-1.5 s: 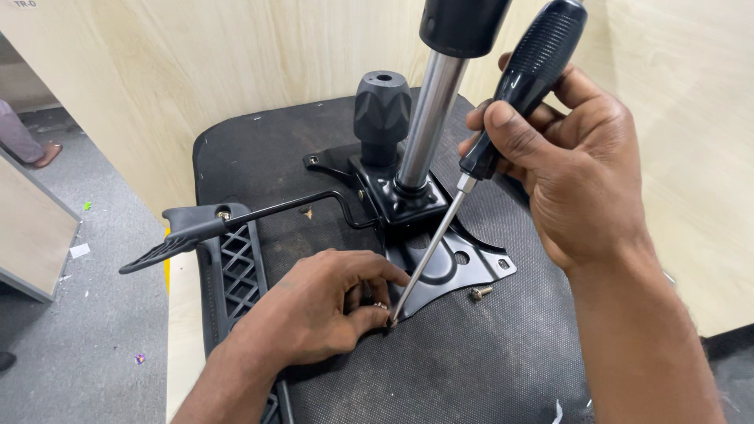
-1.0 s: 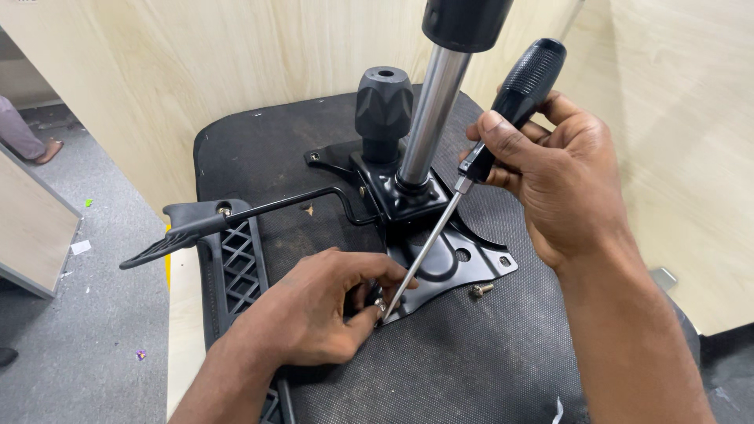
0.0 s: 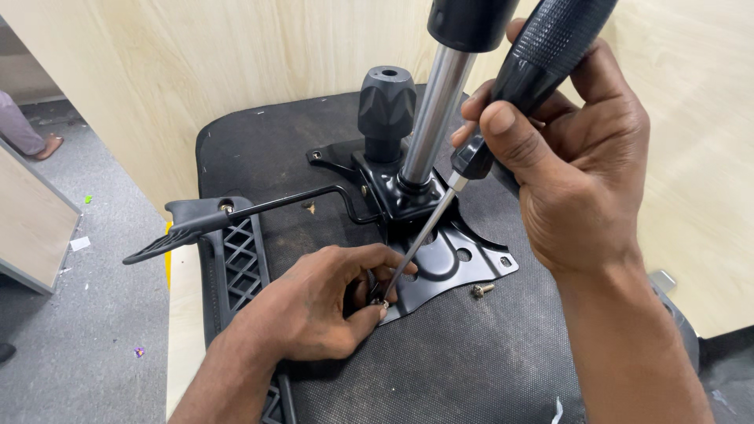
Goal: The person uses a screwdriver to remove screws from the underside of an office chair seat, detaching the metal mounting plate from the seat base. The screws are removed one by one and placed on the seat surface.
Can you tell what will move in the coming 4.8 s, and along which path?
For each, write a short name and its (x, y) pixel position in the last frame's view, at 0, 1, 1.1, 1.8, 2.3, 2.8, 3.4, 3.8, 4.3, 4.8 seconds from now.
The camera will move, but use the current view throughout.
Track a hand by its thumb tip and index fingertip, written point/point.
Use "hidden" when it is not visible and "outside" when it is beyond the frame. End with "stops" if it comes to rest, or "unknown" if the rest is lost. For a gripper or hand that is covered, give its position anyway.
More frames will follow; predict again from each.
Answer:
black-handled screwdriver: (471, 160) (440, 173) (441, 173) (429, 177) (443, 167) (445, 168) (418, 182) (447, 169) (456, 176) (445, 184)
left hand: (372, 316)/(409, 276) (388, 308)/(401, 300) (390, 305)/(401, 301) (390, 304)/(402, 296) (392, 303)/(404, 297) (404, 312)/(400, 304) (393, 312)/(394, 303) (390, 309)/(388, 304) (403, 311)/(393, 297) (404, 315)/(393, 307)
right hand: (488, 112)/(512, 54) (472, 142)/(451, 70) (466, 143)/(444, 75) (440, 163)/(423, 100) (424, 186)/(421, 122) (422, 181)/(417, 107) (415, 166)/(420, 86) (419, 180)/(412, 115) (437, 201)/(448, 146) (430, 228)/(453, 154)

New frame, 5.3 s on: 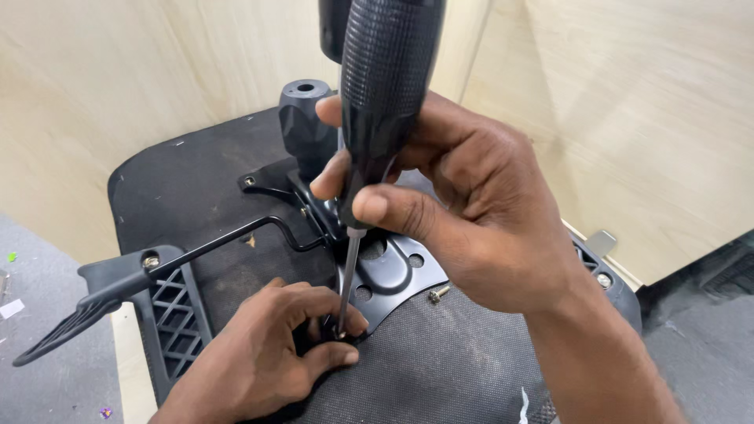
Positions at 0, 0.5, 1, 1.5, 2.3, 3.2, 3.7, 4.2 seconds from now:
black-handled screwdriver: (362, 203) (313, 213) (298, 200) (325, 190) (298, 192) (274, 218) (312, 185) (317, 229)
small silver screw: (339, 334) (339, 335) (339, 335) (339, 335) (331, 331) (328, 323) stops
left hand: (368, 356)/(366, 329) (341, 334)/(354, 321) (346, 339)/(340, 331) (353, 356)/(356, 328) (361, 345)/(362, 316) (353, 341)/(346, 318) (363, 342)/(346, 318) (356, 337)/(340, 317)
right hand: (347, 204)/(339, 122) (297, 277)/(298, 237) (307, 267)/(306, 251) (325, 258)/(309, 244) (302, 281)/(304, 249) (301, 275)/(299, 263) (316, 244)/(321, 240) (361, 236)/(342, 229)

